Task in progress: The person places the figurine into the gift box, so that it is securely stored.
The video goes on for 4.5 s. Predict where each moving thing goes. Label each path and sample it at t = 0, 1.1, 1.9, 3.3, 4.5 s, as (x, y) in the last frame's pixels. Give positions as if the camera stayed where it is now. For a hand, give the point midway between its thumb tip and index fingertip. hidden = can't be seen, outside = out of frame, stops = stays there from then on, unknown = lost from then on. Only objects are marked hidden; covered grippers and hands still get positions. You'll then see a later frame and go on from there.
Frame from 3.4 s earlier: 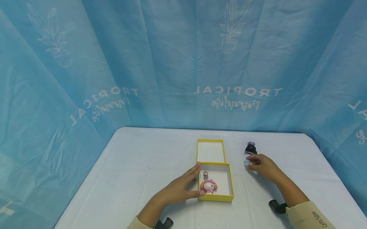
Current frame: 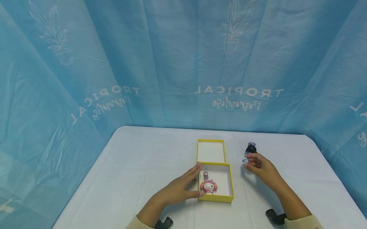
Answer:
small light blue figurine: (246, 162) (244, 163) (242, 165) (234, 171) (226, 180)
right hand: (237, 160) (235, 161) (234, 160) (226, 168) (220, 175)

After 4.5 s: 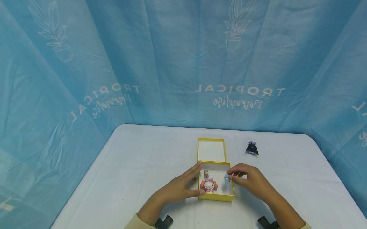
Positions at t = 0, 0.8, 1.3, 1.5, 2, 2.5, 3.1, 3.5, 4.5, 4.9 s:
small light blue figurine: (227, 179) (225, 185) (224, 188) (224, 188) stops
right hand: (221, 175) (219, 181) (218, 186) (217, 186) (217, 188) (217, 188) (216, 189) (216, 189) (214, 183) (215, 180)

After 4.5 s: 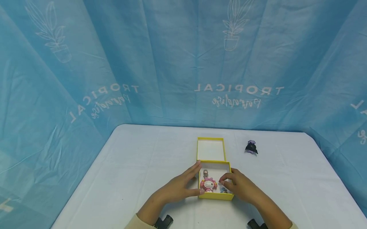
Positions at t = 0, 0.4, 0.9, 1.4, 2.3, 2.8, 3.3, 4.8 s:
right hand: (214, 182) (214, 180) (218, 172) (222, 166) (234, 156) (239, 152) (246, 148) (245, 144)

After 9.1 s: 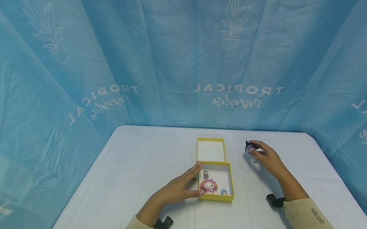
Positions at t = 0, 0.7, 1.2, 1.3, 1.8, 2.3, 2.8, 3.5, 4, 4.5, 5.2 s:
black and purple figurine: (250, 147) (251, 149) (252, 150) (252, 150) (250, 152) (247, 154) (245, 156) (238, 161) (232, 163) (227, 167) (223, 172)
right hand: (243, 144) (244, 144) (242, 149) (242, 149) (241, 152) (239, 154) (237, 156) (230, 161) (225, 163) (220, 167) (216, 171)

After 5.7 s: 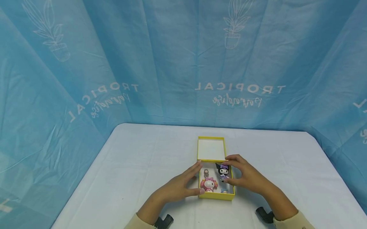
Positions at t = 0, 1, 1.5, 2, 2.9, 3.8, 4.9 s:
right hand: (216, 171) (214, 173) (215, 174) (215, 175) (215, 168) (221, 153) (219, 151)

